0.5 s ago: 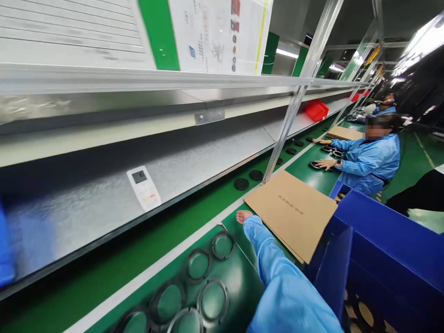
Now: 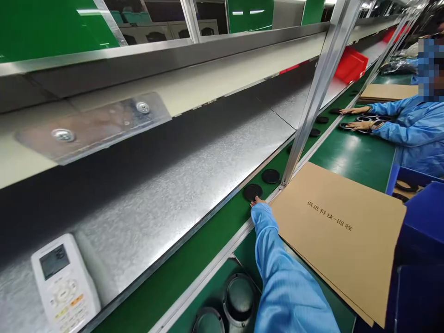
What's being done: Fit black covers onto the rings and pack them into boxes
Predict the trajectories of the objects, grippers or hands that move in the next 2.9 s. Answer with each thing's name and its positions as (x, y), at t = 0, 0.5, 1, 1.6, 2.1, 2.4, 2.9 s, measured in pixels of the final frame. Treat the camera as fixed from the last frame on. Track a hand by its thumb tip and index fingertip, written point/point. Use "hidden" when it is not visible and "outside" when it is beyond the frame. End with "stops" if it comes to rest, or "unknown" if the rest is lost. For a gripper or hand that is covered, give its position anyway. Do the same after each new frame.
black round vent cover: (253, 192) (176, 311) hidden hidden hidden hidden outside
right hand: (252, 192)/(252, 194) (186, 325)/(194, 326) unknown

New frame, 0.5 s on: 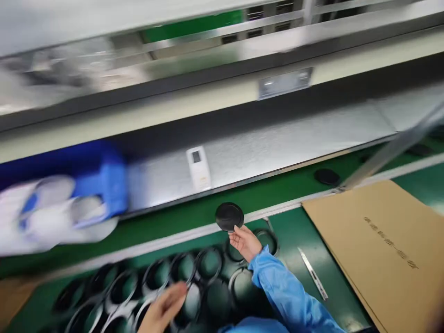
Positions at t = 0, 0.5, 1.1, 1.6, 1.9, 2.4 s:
black round vent cover: (229, 216) outside outside outside outside (219, 278)
left hand: (181, 293)/(186, 279) outside outside outside outside outside/(181, 316)
right hand: (235, 224)/(236, 230) outside outside outside outside (212, 311)/(221, 259)

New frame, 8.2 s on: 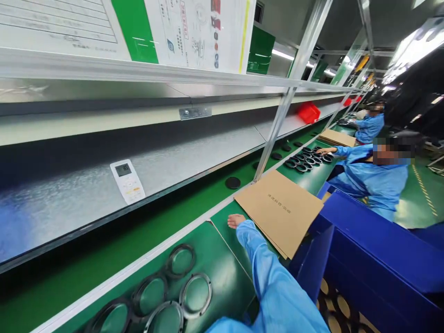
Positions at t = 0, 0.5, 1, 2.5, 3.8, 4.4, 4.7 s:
black round vent cover: (233, 183) (214, 193) (189, 207) hidden outside outside outside

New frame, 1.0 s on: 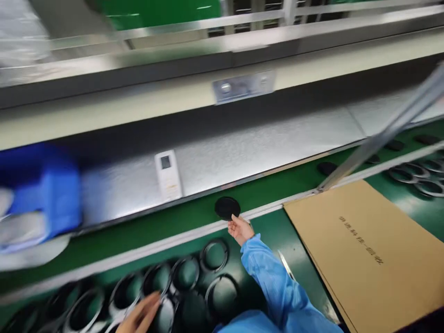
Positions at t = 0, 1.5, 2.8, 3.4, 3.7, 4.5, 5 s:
black round vent cover: (228, 208) outside outside outside outside hidden outside
left hand: (166, 302)/(169, 294) outside outside outside outside outside outside
right hand: (231, 214)/(232, 220) outside outside outside outside outside outside

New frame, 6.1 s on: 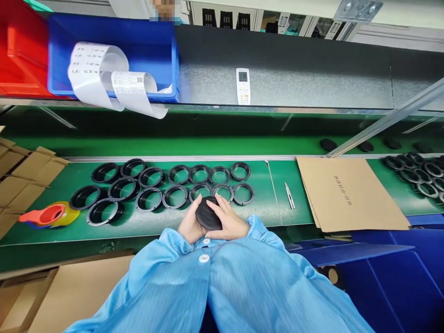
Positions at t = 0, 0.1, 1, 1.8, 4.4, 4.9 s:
black round vent cover: (210, 214) (213, 213) (245, 195) (146, 256) hidden hidden
black plastic ring: (242, 193) (242, 193) (245, 199) (146, 261) hidden hidden
left hand: (203, 198)/(216, 200) (208, 197)/(220, 199) (183, 213)/(191, 213) (154, 253)/(152, 234) unknown
right hand: (205, 240)/(206, 202) (208, 239)/(212, 195) (238, 200)/(248, 182) (158, 262)/(136, 236) (310, 147)/(307, 148) (320, 138)/(315, 138)

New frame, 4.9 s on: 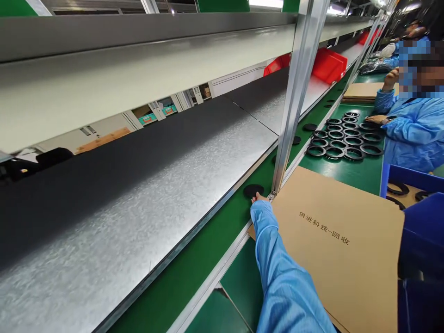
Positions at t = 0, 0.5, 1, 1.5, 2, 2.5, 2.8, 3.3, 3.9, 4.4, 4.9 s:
black round vent cover: (253, 191) outside hidden hidden hidden hidden hidden hidden outside outside hidden
right hand: (258, 188)/(254, 190) outside unknown

